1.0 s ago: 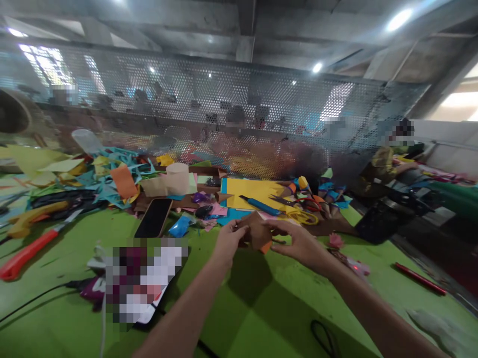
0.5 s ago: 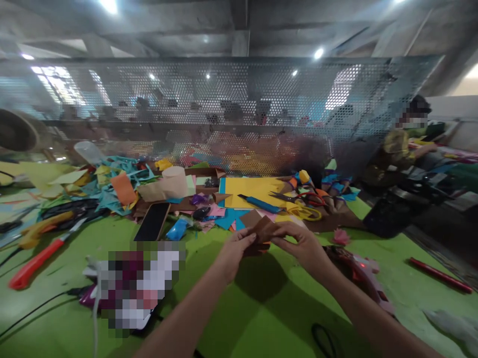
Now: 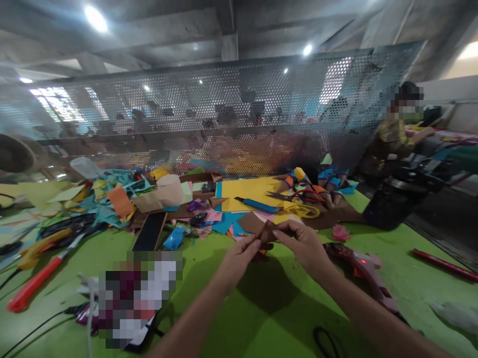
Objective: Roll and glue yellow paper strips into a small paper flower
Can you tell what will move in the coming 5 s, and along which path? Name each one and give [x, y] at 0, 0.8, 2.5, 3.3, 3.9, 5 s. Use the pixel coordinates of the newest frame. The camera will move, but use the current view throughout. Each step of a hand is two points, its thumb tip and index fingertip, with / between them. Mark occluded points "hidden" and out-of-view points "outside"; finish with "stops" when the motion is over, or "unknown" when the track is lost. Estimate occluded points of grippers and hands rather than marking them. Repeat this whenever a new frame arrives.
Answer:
brown paper cone: [264, 236] hidden hidden [250, 276] stops
beige tissue roll: [169, 189] [169, 189] [170, 187] [246, 222] [245, 226] [229, 230]
left hand: [265, 241]/[270, 238] [249, 234]/[247, 231] [236, 226]/[244, 229] [221, 213]/[223, 211] [233, 224]/[247, 223] [210, 212]/[235, 216]
right hand: [275, 232]/[274, 234] [265, 199]/[263, 195] [167, 188]/[165, 180] [265, 212]/[251, 190] [278, 232]/[251, 218] [298, 199]/[296, 201]

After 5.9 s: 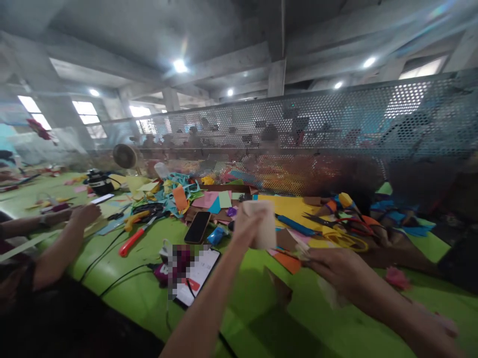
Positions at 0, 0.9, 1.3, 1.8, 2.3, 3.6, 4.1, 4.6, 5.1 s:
brown paper cone: [280, 288] [280, 288] [280, 288] [280, 288] [280, 288] [280, 288] [285, 296] [257, 259] [253, 246]
beige tissue roll: [259, 224] [224, 201] stops
beige tissue piece: hidden [346, 238] [344, 238] [335, 234] [320, 255] [361, 251] [330, 253] [300, 263] [296, 295]
beige tissue piece: hidden [318, 268] [311, 270] [306, 269] [293, 281] [244, 214] [245, 231] stops
left hand: [265, 211]/[256, 208] [231, 201]/[215, 190] [271, 206]/[259, 195] [314, 274]/[324, 267] unknown

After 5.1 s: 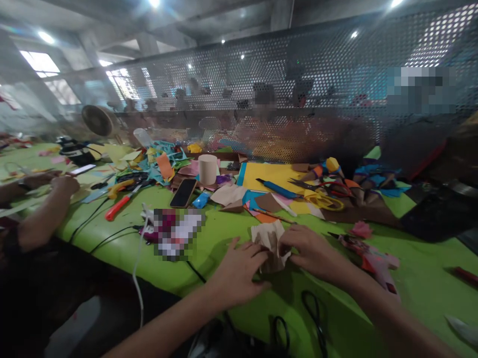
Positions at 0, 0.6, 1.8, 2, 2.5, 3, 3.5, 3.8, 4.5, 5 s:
left hand: [269, 285]/[273, 260] [259, 267]/[265, 263] [261, 253]/[261, 254] [258, 248]/[259, 251] [257, 250]/[260, 251] [258, 248]/[257, 251] [256, 251]/[259, 252] [258, 246]/[258, 249] [256, 248]/[255, 250] [252, 243]/[256, 240]
right hand: [298, 256]/[284, 258] [287, 251]/[289, 256] [288, 251]/[286, 253] [288, 251]/[285, 253] [290, 250]/[285, 251] [288, 251]/[287, 252] [285, 245]/[283, 246] [285, 248]/[283, 249] [284, 250]/[283, 250] [283, 245]/[279, 243]

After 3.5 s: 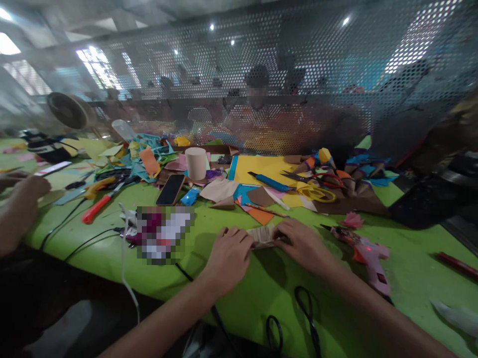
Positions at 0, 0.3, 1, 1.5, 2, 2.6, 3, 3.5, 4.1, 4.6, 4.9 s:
brown paper cone: [225, 204] [225, 204] [225, 204] [225, 204] [225, 204] [227, 204] [245, 202] [269, 221] [268, 227] [266, 234] [266, 236]
beige tissue piece: [261, 237] [262, 236] [260, 239] [258, 240] [263, 240] [272, 222] [278, 213] [290, 225] [290, 229] [279, 233] hidden
left hand: [248, 247]/[251, 249] [250, 243]/[250, 246] [248, 245]/[247, 247] [244, 239]/[248, 236] [253, 241]/[254, 243] [219, 208]/[224, 197] [235, 206]/[242, 197] [261, 226]/[269, 216] [274, 235]/[273, 233] [272, 243]/[270, 238] [274, 243]/[270, 239]
right hand: [277, 239]/[275, 241] [277, 243]/[276, 244] [276, 245]/[275, 245] [275, 240]/[272, 238] [272, 245]/[264, 238] [281, 226]/[276, 225] [286, 221]/[282, 217] [289, 226]/[281, 227] [287, 229]/[284, 230] [281, 232]/[279, 237] [283, 233]/[277, 237]

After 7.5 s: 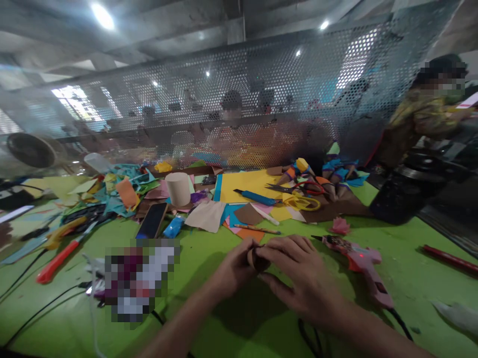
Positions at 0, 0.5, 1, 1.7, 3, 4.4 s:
brown paper cone: [255, 259] [256, 256] [253, 253] [252, 256] [254, 256] [264, 246]
left hand: [267, 265]/[258, 260] [265, 267]/[256, 258] [267, 272]/[265, 249] [261, 271]/[267, 249] [269, 270]/[269, 249] [262, 247]/[266, 260]
right hand: [265, 267]/[256, 256] [264, 266]/[256, 259] [266, 272]/[250, 256] [261, 273]/[245, 261] [265, 269]/[255, 267] [272, 251]/[265, 249]

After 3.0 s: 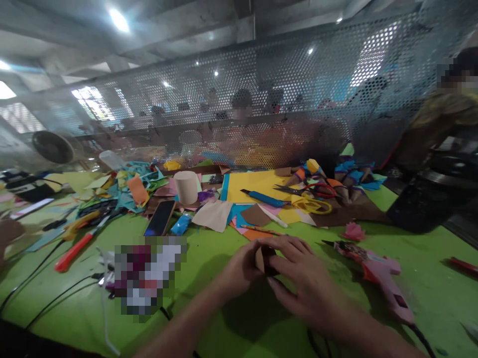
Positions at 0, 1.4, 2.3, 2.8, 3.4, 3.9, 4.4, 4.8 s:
brown paper cone: [262, 259] [273, 248] [271, 253] [268, 249] [238, 236] stops
beige tissue piece: [213, 215] [213, 215] [213, 215] [213, 215] [213, 215] [212, 212] [270, 245] [269, 285]
left hand: [277, 274]/[277, 252] [270, 250]/[274, 263] [269, 260]/[275, 244] [267, 257]/[268, 258] [223, 223]/[223, 213] [201, 210]/[203, 194] [254, 238]/[244, 216] [240, 280]/[247, 261]
right hand: [273, 272]/[262, 270] [280, 255]/[273, 252] [280, 259]/[273, 257] [278, 259]/[269, 252] [277, 262]/[266, 256] [279, 256]/[267, 249] [282, 254]/[281, 223] [290, 274]/[271, 282]

